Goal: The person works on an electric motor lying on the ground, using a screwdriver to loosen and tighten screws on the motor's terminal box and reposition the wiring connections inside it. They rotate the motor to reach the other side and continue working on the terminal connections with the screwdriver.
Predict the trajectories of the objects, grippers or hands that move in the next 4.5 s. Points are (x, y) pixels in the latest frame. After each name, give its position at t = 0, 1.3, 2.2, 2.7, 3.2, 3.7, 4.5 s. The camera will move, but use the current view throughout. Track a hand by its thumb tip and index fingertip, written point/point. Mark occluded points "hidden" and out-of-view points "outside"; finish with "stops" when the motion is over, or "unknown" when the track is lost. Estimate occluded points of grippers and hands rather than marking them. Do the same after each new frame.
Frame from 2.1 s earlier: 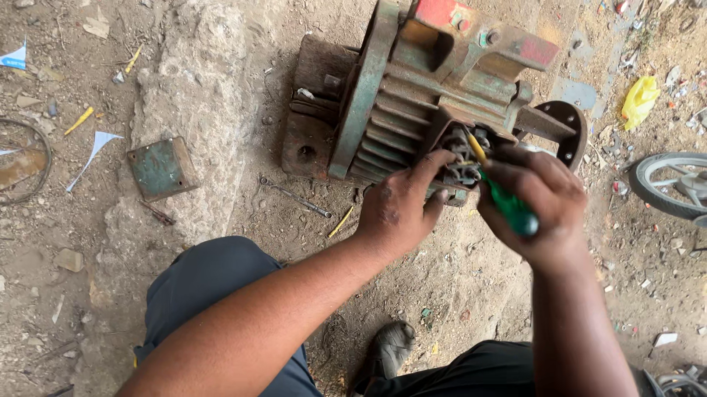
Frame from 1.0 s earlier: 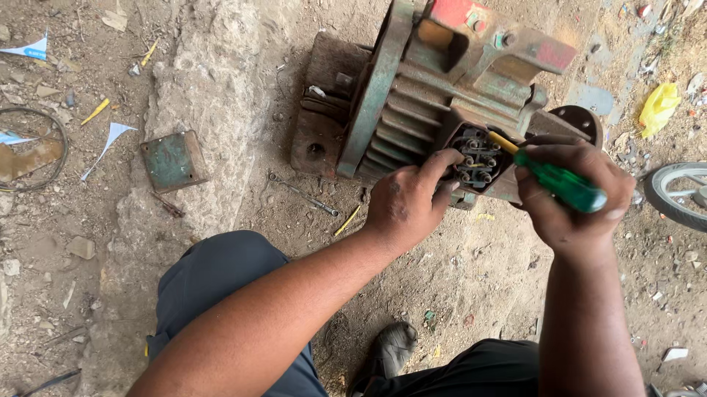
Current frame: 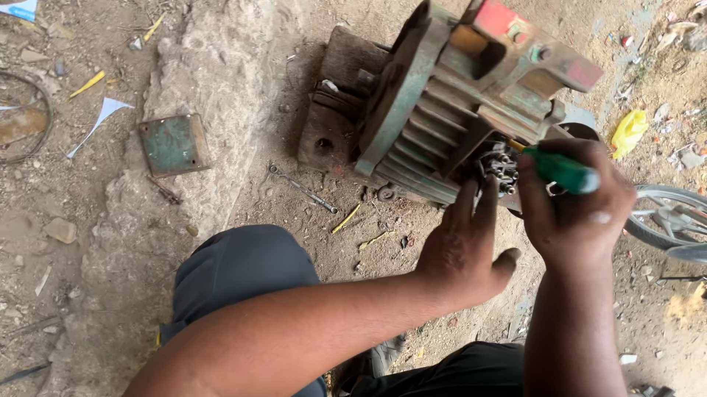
green-handled screwdriver: (547, 163) (530, 145) (675, 238) (508, 207) (509, 195) (553, 252) (484, 204)
rusty green electric motor: (477, 112) (477, 112) (477, 112) (482, 127) (486, 138) (493, 129) (499, 129)
left hand: (514, 259)/(486, 175) (563, 292)/(535, 196) (440, 246)/(430, 218) unknown
right hand: (526, 155)/(542, 152) (494, 156)/(506, 146) (652, 234)/(660, 215) (474, 195)/(513, 174) (493, 195)/(511, 180) (521, 220)/(544, 210) (471, 198)/(490, 191)

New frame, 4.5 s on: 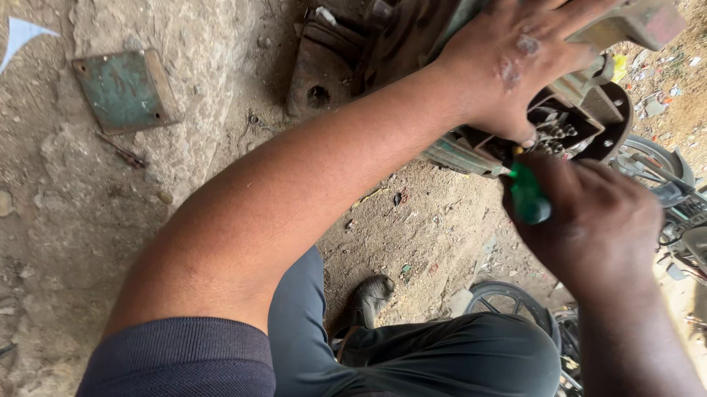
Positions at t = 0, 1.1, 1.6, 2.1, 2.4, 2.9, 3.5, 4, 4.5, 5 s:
green-handled screwdriver: (525, 185) (528, 209) (526, 225) (511, 249) (497, 248) (474, 270) (458, 278) (434, 272) (464, 297) (452, 276)
rusty green electric motor: (519, 83) hidden hidden hidden (515, 111) (508, 114) (501, 119) (498, 123) (501, 128) (499, 135)
right hand: (510, 178)/(534, 171) (509, 208)/(536, 193) (507, 226)/(530, 209) (493, 250)/(517, 236) (479, 255)/(505, 235) (460, 275)/(477, 251) (441, 279)/(458, 252) (433, 266)/(446, 241) (453, 285)/(468, 271) (440, 277)/(459, 264)

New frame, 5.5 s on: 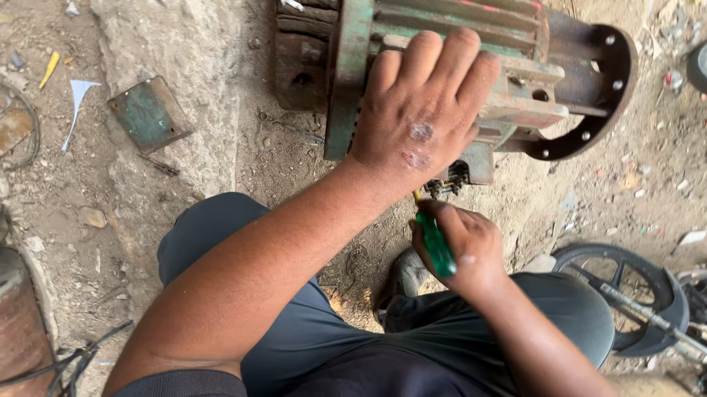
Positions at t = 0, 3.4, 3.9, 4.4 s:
green-handled screwdriver: (429, 229) (526, 237) (475, 260) (463, 247)
rusty green electric motor: (462, 72) hidden hidden (468, 104)
right hand: (419, 232)/(427, 213) (496, 236)/(504, 225) (460, 274)/(468, 249) (457, 262)/(452, 237)

